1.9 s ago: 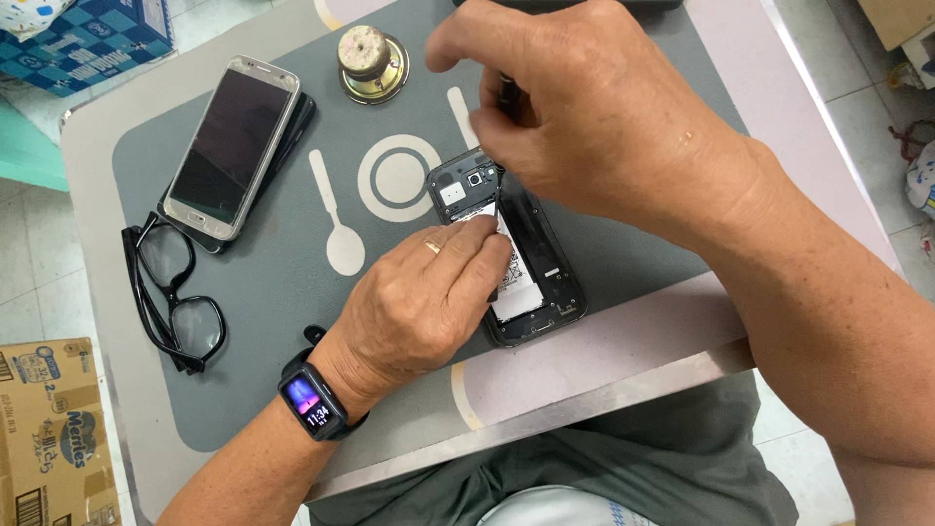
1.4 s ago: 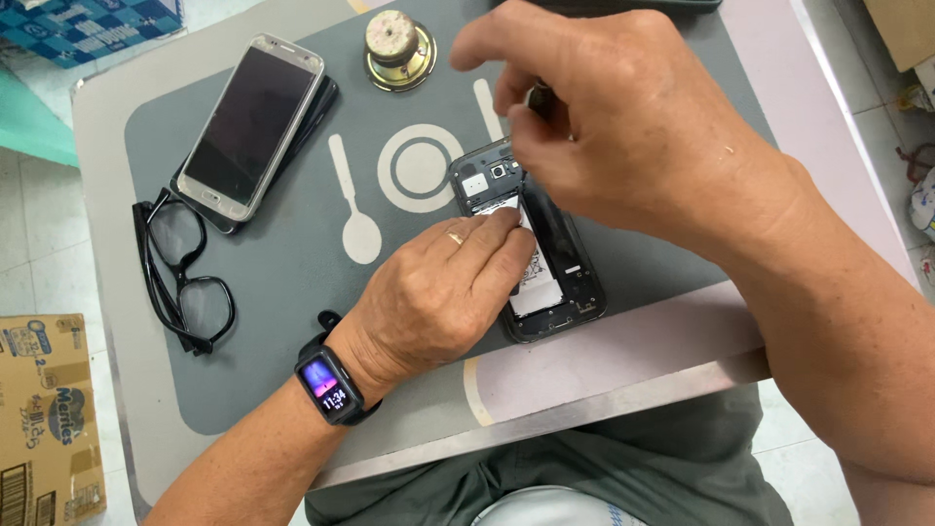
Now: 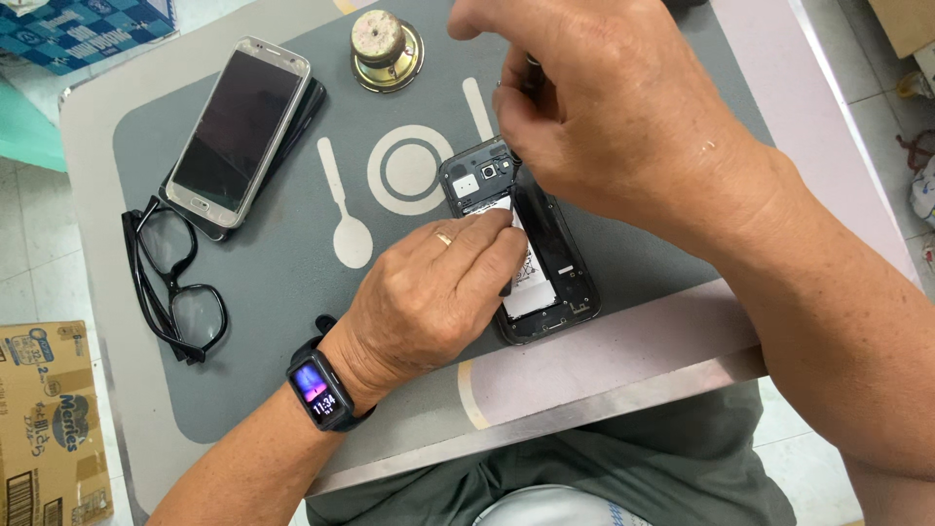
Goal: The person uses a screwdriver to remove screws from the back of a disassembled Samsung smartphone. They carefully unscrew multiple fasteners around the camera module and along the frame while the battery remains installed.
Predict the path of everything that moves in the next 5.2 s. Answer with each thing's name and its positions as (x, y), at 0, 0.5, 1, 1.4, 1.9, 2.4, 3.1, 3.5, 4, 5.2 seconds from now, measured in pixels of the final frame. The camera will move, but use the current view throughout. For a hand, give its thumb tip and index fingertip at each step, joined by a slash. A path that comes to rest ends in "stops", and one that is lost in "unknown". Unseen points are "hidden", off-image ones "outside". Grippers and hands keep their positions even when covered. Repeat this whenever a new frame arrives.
black precision screwdriver: (532, 79) (534, 81) (534, 80) (535, 82) (515, 132) (516, 125) (527, 113) stops
left hand: (493, 250)/(517, 236) (504, 250)/(518, 239) (489, 232)/(500, 224) (504, 239)/(511, 231) (482, 231)/(484, 217) stops
right hand: (537, 82)/(463, 37) (526, 91)/(471, 46) (537, 75)/(473, 41) (530, 84)/(470, 45) (538, 130)/(453, 105) (537, 125)/(456, 102) (519, 107)/(461, 101) (535, 104)/(471, 91) stops

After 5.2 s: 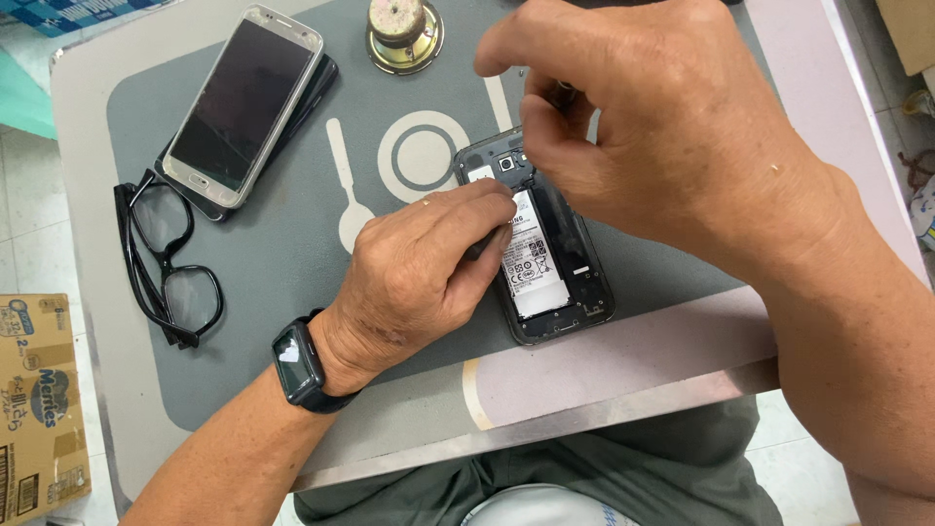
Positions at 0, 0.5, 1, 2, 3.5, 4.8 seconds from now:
right hand: (568, 88)/(499, 74) (566, 81)/(503, 74) (569, 86)/(497, 75) (569, 90)/(497, 75) (564, 84)/(503, 80) (561, 105)/(493, 92)

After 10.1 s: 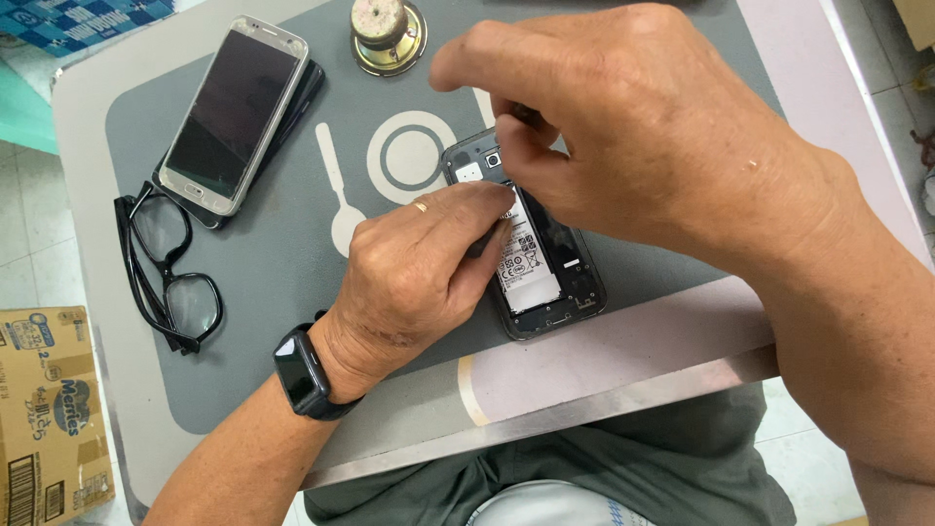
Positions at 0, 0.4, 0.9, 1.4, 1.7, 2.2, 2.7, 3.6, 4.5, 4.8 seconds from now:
black precision screwdriver: (524, 115) (526, 112) (526, 107) (525, 103) (524, 103) (551, 64) (507, 125) (610, 224) (594, 289) (587, 293)
thin black tweezers: (478, 245) (477, 246) (482, 251) (482, 253) (480, 253) (414, 175) (383, 156) (406, 171) (422, 182) (421, 184)
left hand: (499, 215)/(504, 202) (497, 212)/(503, 202) (503, 215)/(512, 198) (503, 218)/(514, 203) (502, 216)/(513, 202) (433, 176)/(435, 154) (403, 152)/(405, 124) (421, 158)/(431, 144) (433, 155)/(452, 141) (434, 158)/(454, 143)
right hand: (539, 103)/(451, 90) (546, 101)/(453, 86) (528, 92)/(457, 73) (548, 88)/(459, 71) (557, 100)/(461, 78) (544, 69)/(526, 67) (483, 108)/(440, 97) (623, 118)/(570, 134) (621, 221)/(583, 251) (606, 221)/(571, 261)

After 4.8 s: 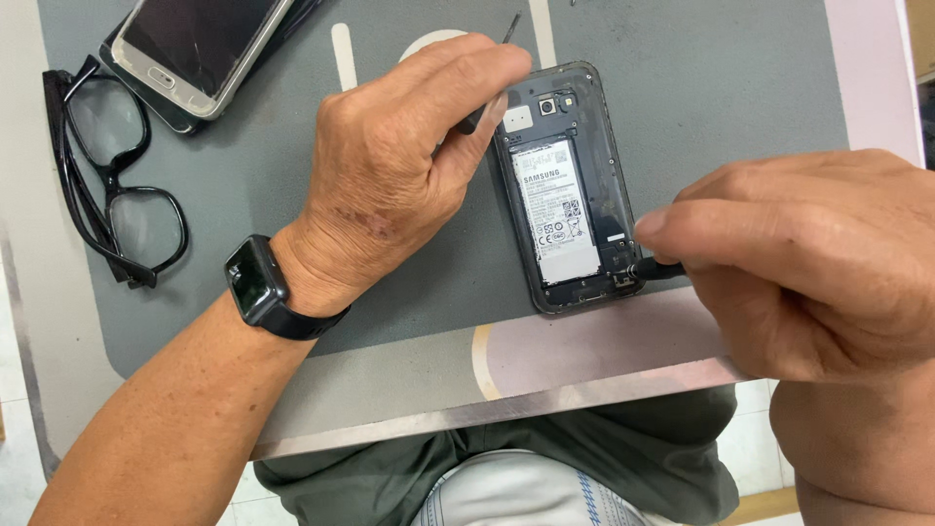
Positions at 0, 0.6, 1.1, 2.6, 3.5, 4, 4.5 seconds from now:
black precision screwdriver: (669, 267) (721, 288) (689, 251) (713, 258) (705, 266) (735, 258) (745, 262)
thin black tweezers: (473, 117) (473, 121) (481, 137) (483, 75) (549, 104) (537, 279) (566, 330)
left hand: (496, 86)/(524, 72) (497, 88)/(523, 77) (522, 99)/(530, 86) (465, 85)/(514, 51) (501, 125)/(575, 124) (565, 281)/(579, 284) (577, 323)/(601, 326)
right hand: (708, 189)/(656, 229) (684, 241)/(645, 218) (636, 239)/(613, 205) (702, 229)/(653, 210) (701, 272)/(639, 229) (749, 251)/(680, 217) (751, 274)/(689, 211)

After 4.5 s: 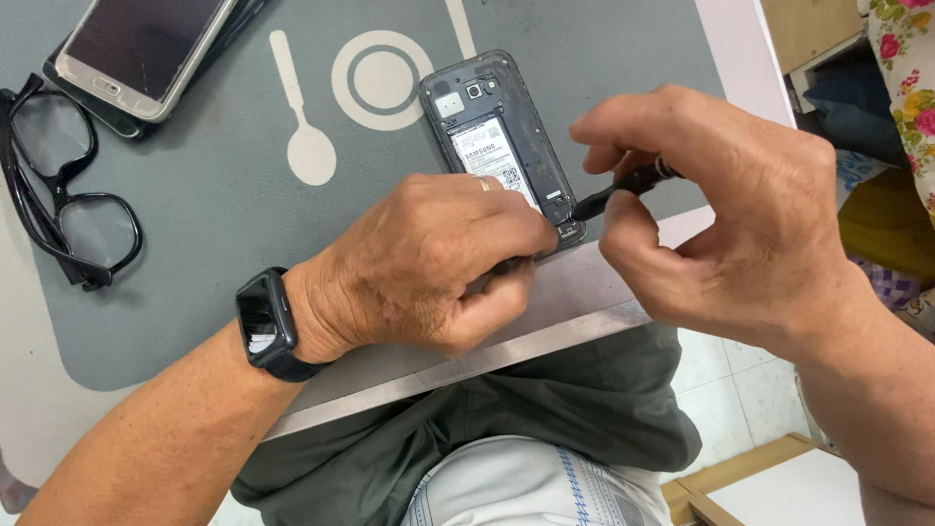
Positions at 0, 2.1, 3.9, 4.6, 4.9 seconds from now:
black precision screwdriver: (637, 181) outside (696, 28) (622, 219) (608, 221)
thin black tweezers: (504, 267) outside (419, 22) (430, 78) (433, 76)
left hand: (513, 259)/(533, 259) outside (446, 28)/(405, 48) (434, 90)/(409, 103) (440, 89)/(411, 100)
right hand: (646, 194)/(586, 143) outside outside (651, 165)/(642, 158) (629, 169)/(626, 159)

